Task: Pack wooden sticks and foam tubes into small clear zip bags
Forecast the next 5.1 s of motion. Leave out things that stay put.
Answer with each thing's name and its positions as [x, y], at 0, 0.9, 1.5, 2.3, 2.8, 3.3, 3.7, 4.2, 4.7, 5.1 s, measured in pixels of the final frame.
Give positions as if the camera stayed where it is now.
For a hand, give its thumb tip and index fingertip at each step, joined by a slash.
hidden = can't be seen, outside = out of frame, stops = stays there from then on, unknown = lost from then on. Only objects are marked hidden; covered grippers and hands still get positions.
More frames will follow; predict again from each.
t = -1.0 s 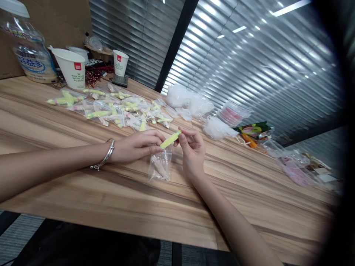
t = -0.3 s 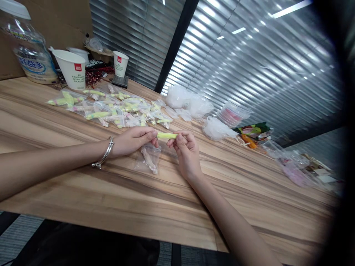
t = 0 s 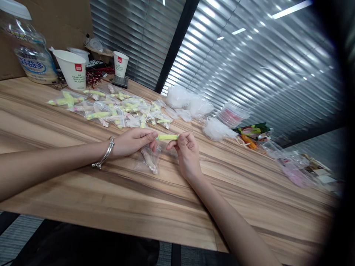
small clear zip bag with wooden sticks: [148, 159] [148, 160] [148, 161] [148, 164] [148, 171] stops
left hand: [159, 135]/[153, 149] [160, 141]/[155, 152] [159, 146]/[153, 149] [156, 138]/[151, 144] [157, 139]/[151, 150] [156, 143]/[148, 152] [156, 144]/[149, 151] [154, 143]/[155, 145] [155, 143]/[153, 145] [159, 150]/[142, 145]
right hand: [180, 135]/[179, 139] [179, 133]/[179, 149] [178, 134]/[178, 149] [176, 136]/[173, 136] [174, 139]/[172, 133] [175, 140]/[175, 138] [175, 138]/[178, 145] [173, 136]/[177, 148] [173, 135]/[173, 146] [177, 135]/[175, 135]

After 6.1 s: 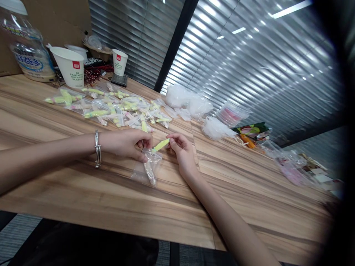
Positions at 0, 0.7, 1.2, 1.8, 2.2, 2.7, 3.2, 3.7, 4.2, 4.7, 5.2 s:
yellow foam tube: [161, 145] [160, 151] [157, 153] [154, 153] [152, 153] [155, 145] [159, 140] [160, 140] [157, 146] [157, 147] [156, 150]
small clear zip bag with wooden sticks: [147, 167] [146, 169] [146, 163] [146, 161] [145, 161] [149, 153] [158, 150] [157, 151] [155, 157] stops
left hand: [148, 160]/[149, 151] [152, 153]/[147, 153] [156, 149]/[150, 148] [156, 147]/[150, 146] [155, 146]/[151, 146] [157, 140]/[152, 138] [156, 155]/[158, 138] [154, 155]/[159, 138] [156, 145]/[163, 135] [157, 154]/[163, 139] [157, 153]/[162, 143]
right hand: [170, 139]/[167, 138] [167, 139]/[166, 144] [164, 140]/[166, 148] [162, 142]/[162, 149] [159, 145]/[160, 149] [160, 143]/[158, 138] [163, 142]/[164, 133] [164, 141]/[167, 136] [163, 141]/[163, 142] stops

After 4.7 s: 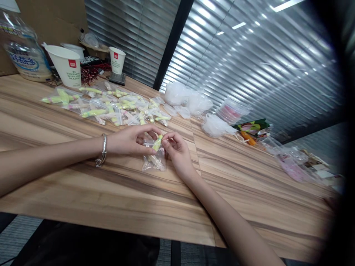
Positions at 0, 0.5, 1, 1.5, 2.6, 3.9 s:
yellow foam tube: [156, 146] [155, 148] [154, 151] [153, 153] [152, 157] [155, 143]
small clear zip bag with wooden sticks: [154, 156] [153, 157] [153, 159] [152, 159] [152, 160] [151, 146]
left hand: [157, 152]/[163, 137] [157, 152]/[161, 141] [156, 151]/[161, 143] [157, 152]/[160, 145] [156, 151]/[162, 148] [158, 137]/[156, 139]

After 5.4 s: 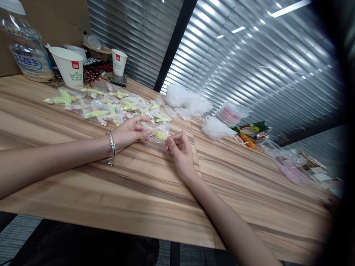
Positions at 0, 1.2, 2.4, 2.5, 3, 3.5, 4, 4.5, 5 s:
yellow foam tube: [159, 134] [177, 134] [166, 133] [166, 133] [159, 132] [152, 133] [151, 132] [154, 129] [155, 148]
small clear zip bag with wooden sticks: [155, 134] [158, 134] [157, 134] [158, 134] [157, 135] [155, 137] [156, 139] [155, 133] [156, 146]
left hand: [157, 134]/[153, 123] [156, 135]/[155, 126] [154, 133]/[159, 125] [155, 135]/[159, 127] [156, 134]/[158, 126] [156, 141]/[158, 125] [157, 143]/[160, 122] [156, 130]/[153, 128] [164, 142]/[164, 133]
right hand: [170, 138]/[172, 143] [194, 131]/[190, 138] [176, 138]/[177, 135] [176, 137]/[177, 134] [170, 138]/[168, 135] [163, 144]/[160, 142] [161, 146]/[164, 146] [165, 140]/[164, 136] [170, 141]/[164, 140]

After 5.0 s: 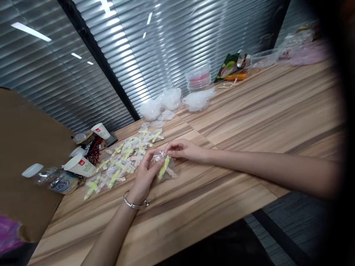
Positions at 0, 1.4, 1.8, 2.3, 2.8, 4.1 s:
yellow foam tube: [164, 168] [174, 171] [174, 167] [172, 167] [172, 169] [175, 173]
small clear zip bag with wooden sticks: [164, 166] [173, 169] [172, 165] [170, 163] [170, 165] [174, 170]
left hand: [165, 159]/[161, 151] [170, 169]/[170, 165] [172, 174]/[166, 164] [171, 169]/[166, 165] [169, 169]/[169, 156] [171, 169]/[174, 163]
right hand: [168, 154]/[166, 156] [167, 153]/[168, 156] [168, 151]/[170, 153] [167, 158]/[162, 149] [167, 158]/[164, 151] [168, 162]/[162, 153]

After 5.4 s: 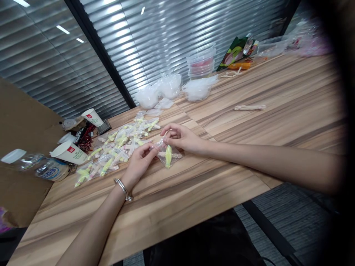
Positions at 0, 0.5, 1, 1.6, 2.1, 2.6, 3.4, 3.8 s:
yellow foam tube: [169, 156] [168, 156] [167, 163] [167, 164] [165, 158] [161, 157] [160, 142] [157, 138]
small clear zip bag with wooden sticks: [168, 154] [168, 154] [168, 160] [168, 161] [165, 155] [162, 154] [157, 139] [156, 136]
left hand: [161, 148]/[161, 151] [159, 148]/[160, 149] [161, 151]/[161, 153] [161, 151]/[162, 154] [156, 146]/[155, 151] [151, 145]/[150, 152] [158, 146]/[157, 149] [159, 147]/[157, 153]
right hand: [164, 141]/[163, 136] [163, 141]/[164, 137] [163, 149]/[158, 142] [162, 150]/[159, 144] [163, 142]/[162, 137] [164, 140]/[163, 135] [162, 141]/[165, 141] [163, 136]/[163, 137]

